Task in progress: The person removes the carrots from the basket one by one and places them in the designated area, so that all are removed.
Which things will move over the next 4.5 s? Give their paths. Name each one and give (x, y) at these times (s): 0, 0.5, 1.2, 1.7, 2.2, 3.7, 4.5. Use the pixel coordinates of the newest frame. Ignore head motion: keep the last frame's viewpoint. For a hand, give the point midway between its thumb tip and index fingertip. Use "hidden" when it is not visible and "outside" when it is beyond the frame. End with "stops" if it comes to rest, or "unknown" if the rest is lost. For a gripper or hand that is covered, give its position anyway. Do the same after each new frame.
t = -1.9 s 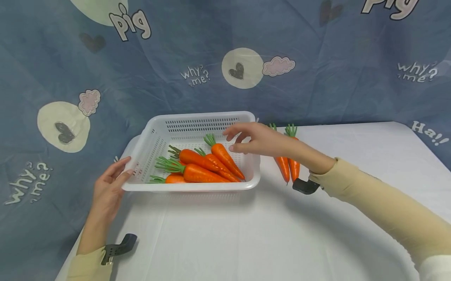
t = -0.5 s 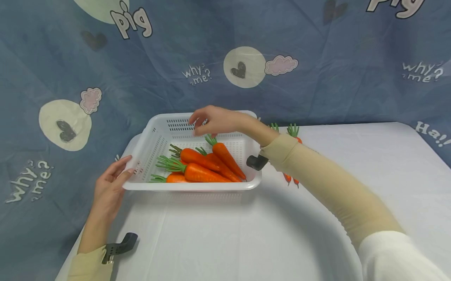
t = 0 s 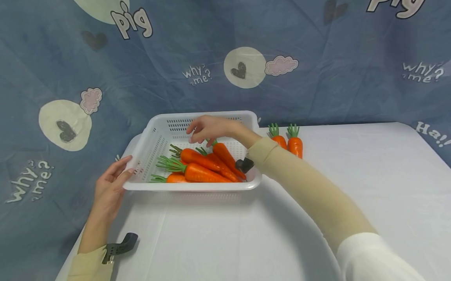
long carrot with dark green stalks: (199, 159) (199, 159) (200, 160) (199, 158) (196, 153) (193, 138) (197, 134)
right hand: (183, 139) (181, 149) (180, 155) (180, 152) (178, 148) (177, 127) (182, 121)

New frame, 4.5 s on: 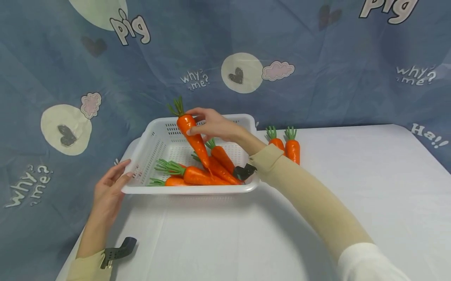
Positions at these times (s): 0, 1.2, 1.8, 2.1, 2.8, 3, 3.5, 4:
long carrot with dark green stalks: (195, 138) (205, 133) (211, 133) (221, 134) (247, 135) (253, 136) (269, 141) (284, 147)
right hand: (180, 124) (193, 116) (200, 116) (209, 116) (236, 115) (243, 117) (261, 122) (276, 128)

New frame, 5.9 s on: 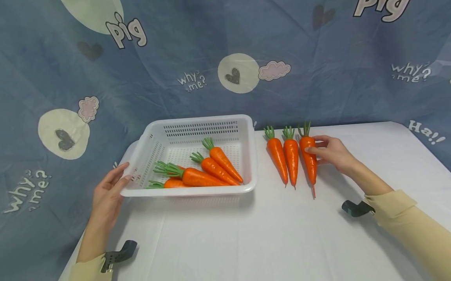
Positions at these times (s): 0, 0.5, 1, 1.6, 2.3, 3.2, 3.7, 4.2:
right hand: (300, 144) (300, 147) (300, 148) (298, 148) (299, 149) (304, 140) (290, 140) (272, 145)

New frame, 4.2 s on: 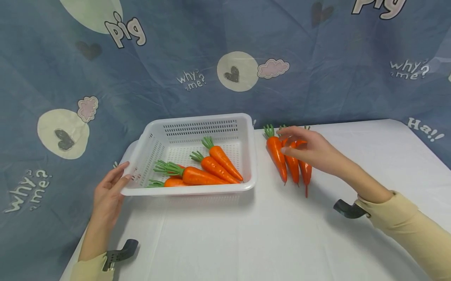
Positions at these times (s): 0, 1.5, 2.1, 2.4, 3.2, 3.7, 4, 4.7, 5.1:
thick carrot with bright green stalks: (202, 177) (202, 177) (202, 177) (202, 177) (202, 178) (202, 177) (200, 168) (198, 158) (200, 152)
right hand: (272, 144) (209, 159) (195, 164) (192, 166) (189, 176) (188, 173) (187, 163) (185, 149) (188, 140)

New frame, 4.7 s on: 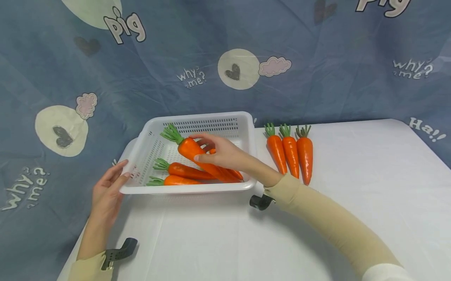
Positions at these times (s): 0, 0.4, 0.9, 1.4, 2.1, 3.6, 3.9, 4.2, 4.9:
thick carrot with bright green stalks: (198, 156) (200, 150) (208, 139) (217, 135) (233, 135) (276, 143) (285, 146) (291, 150) (310, 149)
right hand: (185, 148) (188, 139) (201, 125) (212, 121) (229, 120) (272, 127) (281, 130) (287, 134) (306, 134)

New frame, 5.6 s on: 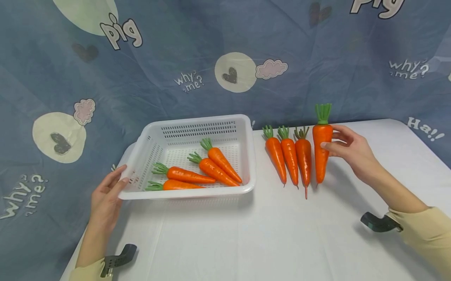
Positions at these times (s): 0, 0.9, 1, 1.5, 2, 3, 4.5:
thick carrot with bright green stalks: (321, 150) (328, 154) (328, 155) (326, 158) (323, 160) (321, 161) (322, 164)
right hand: (316, 135) (321, 139) (321, 140) (319, 146) (315, 148) (315, 148) (315, 143)

